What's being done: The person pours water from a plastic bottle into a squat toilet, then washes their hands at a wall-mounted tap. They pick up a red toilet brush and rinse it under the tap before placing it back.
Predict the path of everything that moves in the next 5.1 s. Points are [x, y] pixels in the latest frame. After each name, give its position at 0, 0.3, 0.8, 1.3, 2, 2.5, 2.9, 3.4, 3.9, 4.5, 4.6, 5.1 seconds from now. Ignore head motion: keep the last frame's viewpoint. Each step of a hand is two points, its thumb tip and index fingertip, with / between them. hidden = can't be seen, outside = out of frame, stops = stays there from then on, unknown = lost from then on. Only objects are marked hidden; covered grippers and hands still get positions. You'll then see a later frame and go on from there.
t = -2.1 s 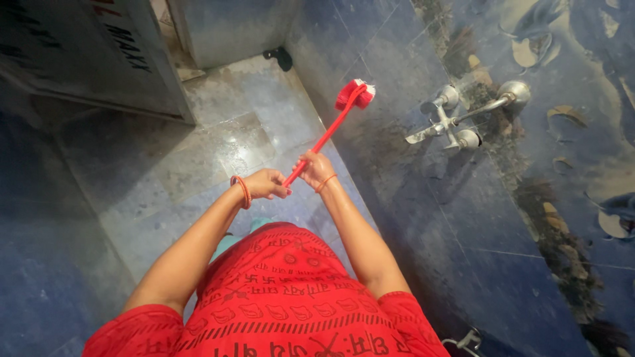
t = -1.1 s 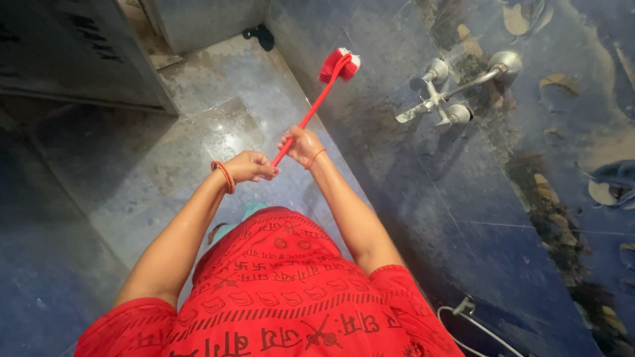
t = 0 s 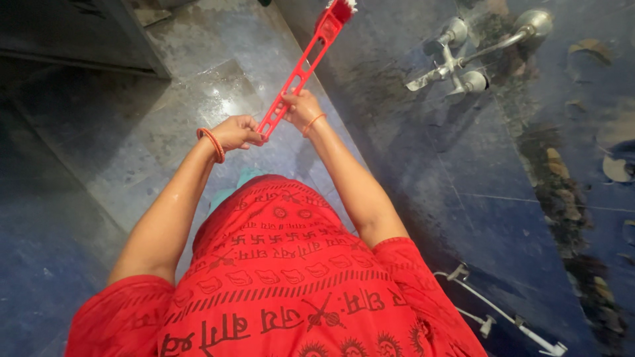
red toilet brush: [302, 71] [302, 77] [299, 133] [339, 196] [377, 295] [372, 312] [389, 333] [415, 334] outside outside outside [424, 341]
left hand: [263, 138]/[259, 134] [259, 144]/[255, 141] [252, 171]/[251, 171] [292, 212]/[291, 215] [347, 304]/[345, 305] [355, 317]/[353, 316] [376, 338]/[374, 334] [403, 343]/[399, 339] outside outside outside [413, 356]/[411, 354]
right hand: [284, 95]/[286, 93] [283, 102]/[285, 97] [281, 146]/[280, 145] [316, 194]/[315, 192] [354, 289]/[353, 286] [359, 327]/[359, 320] outside outside outside outside outside [417, 350]/[414, 345]

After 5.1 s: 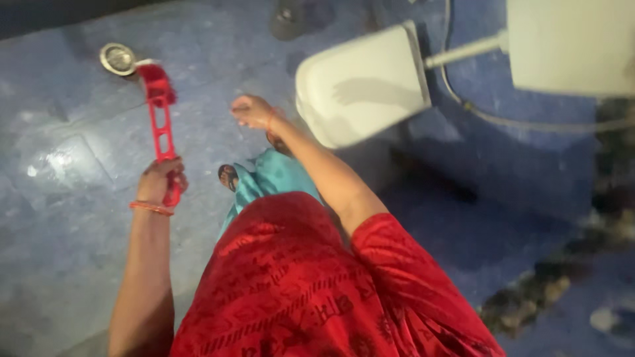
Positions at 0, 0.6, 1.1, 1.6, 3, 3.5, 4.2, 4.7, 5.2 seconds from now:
red toilet brush: [162, 132] [156, 80] [169, 68] [181, 53] [173, 85] [129, 130] [93, 210] [76, 227] [64, 216]
left hand: [178, 159]/[177, 159] [184, 113]/[179, 116] [196, 94]/[191, 96] [205, 79]/[200, 80] [203, 111]/[200, 115] [174, 154]/[168, 156] [156, 247]/[139, 246] [148, 286]/[137, 281] [128, 284]/[129, 278]
right hand: [233, 111]/[233, 107] [212, 5]/[217, 3] outside outside [245, 55]/[249, 59] [163, 106]/[163, 105] [91, 214]/[97, 210] [86, 223]/[89, 220] [61, 202]/[66, 200]

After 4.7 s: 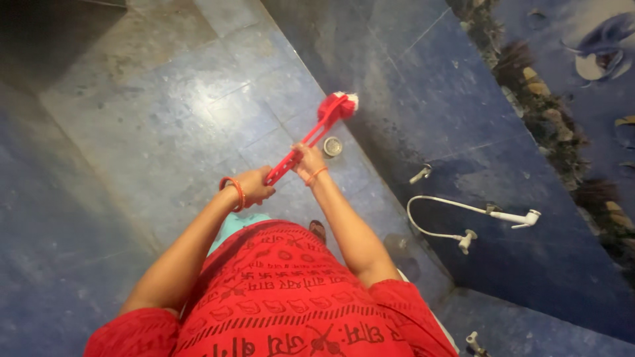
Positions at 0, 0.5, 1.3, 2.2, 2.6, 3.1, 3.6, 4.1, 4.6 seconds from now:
red toilet brush: [307, 144] [311, 137] [300, 86] [276, 52] [238, 4] outside outside outside outside
left hand: [272, 191]/[269, 182] [271, 177]/[268, 176] [275, 123]/[272, 126] [276, 81]/[269, 90] [220, 15]/[214, 28] outside outside outside outside
right hand: [295, 146]/[296, 147] [305, 132]/[307, 135] [297, 80]/[296, 86] [266, 59]/[267, 62] [236, 16]/[239, 16] outside outside outside outside

